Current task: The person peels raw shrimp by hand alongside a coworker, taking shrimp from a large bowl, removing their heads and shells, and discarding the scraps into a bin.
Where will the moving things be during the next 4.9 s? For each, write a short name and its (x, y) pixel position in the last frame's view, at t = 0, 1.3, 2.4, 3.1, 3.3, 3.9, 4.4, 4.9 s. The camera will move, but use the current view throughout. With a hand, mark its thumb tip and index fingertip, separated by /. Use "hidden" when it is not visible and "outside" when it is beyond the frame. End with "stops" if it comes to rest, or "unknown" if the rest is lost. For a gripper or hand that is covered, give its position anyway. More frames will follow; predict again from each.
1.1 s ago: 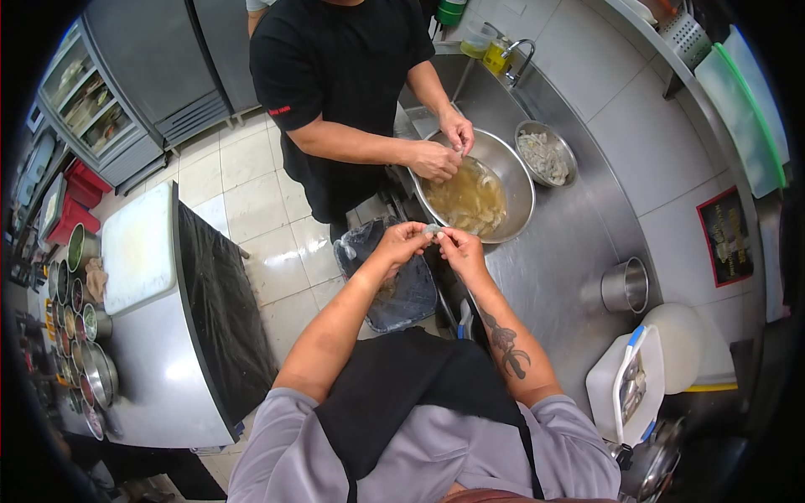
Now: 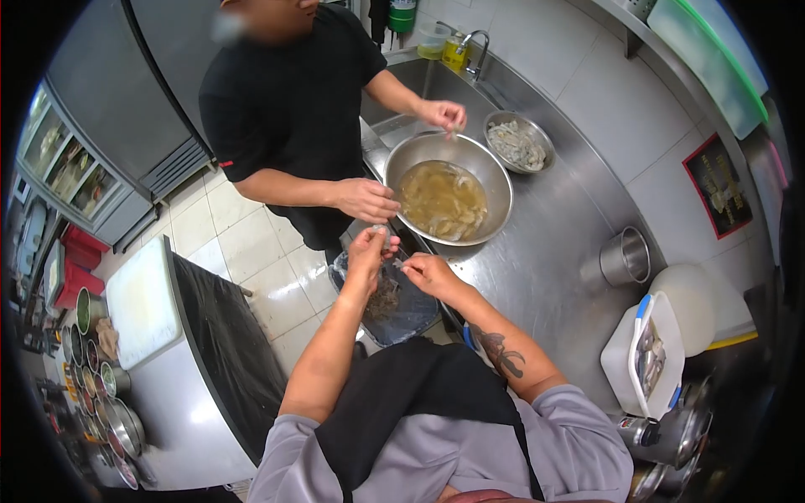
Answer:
raw shrimp: hidden hidden (423, 220) (405, 249) stops
left hand: (384, 229)/(386, 233) (397, 264)/(395, 260) (421, 231)/(413, 212) (398, 252)/(400, 248) (392, 252)/(392, 247) (401, 253)/(402, 245) (396, 255)/(402, 247) (403, 248)/(406, 248)
right hand: (403, 273)/(404, 266) (477, 190)/(473, 185) (434, 221)/(431, 215) (414, 257)/(414, 252) (414, 255)/(415, 250) (408, 252)/(408, 247) (415, 248)/(412, 244) (411, 255)/(409, 256)

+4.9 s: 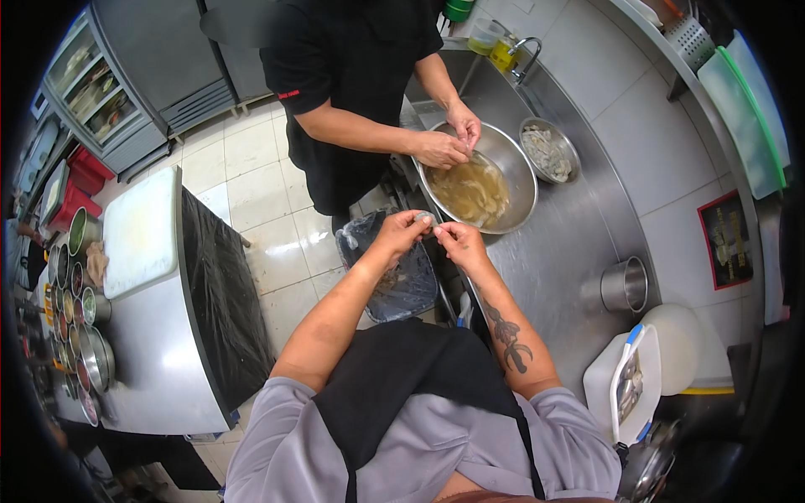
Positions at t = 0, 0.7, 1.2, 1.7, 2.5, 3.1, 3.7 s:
raw shrimp: (429, 221) (448, 231) (542, 169) hidden hidden hidden hidden
raw shrimp: hidden hidden hidden hidden (453, 211) (425, 221) (434, 218)
left hand: (431, 221)/(433, 222) (443, 237)/(441, 234) (428, 236)/(428, 232) (406, 244)/(404, 239) (454, 218)/(452, 200) (414, 223)/(413, 226) (419, 229)/(420, 216)
right hand: (436, 230)/(434, 232) (447, 231)/(447, 228) (544, 174)/(545, 167) (480, 192)/(477, 186) (458, 217)/(454, 204) (432, 228)/(433, 227) (445, 223)/(448, 221)

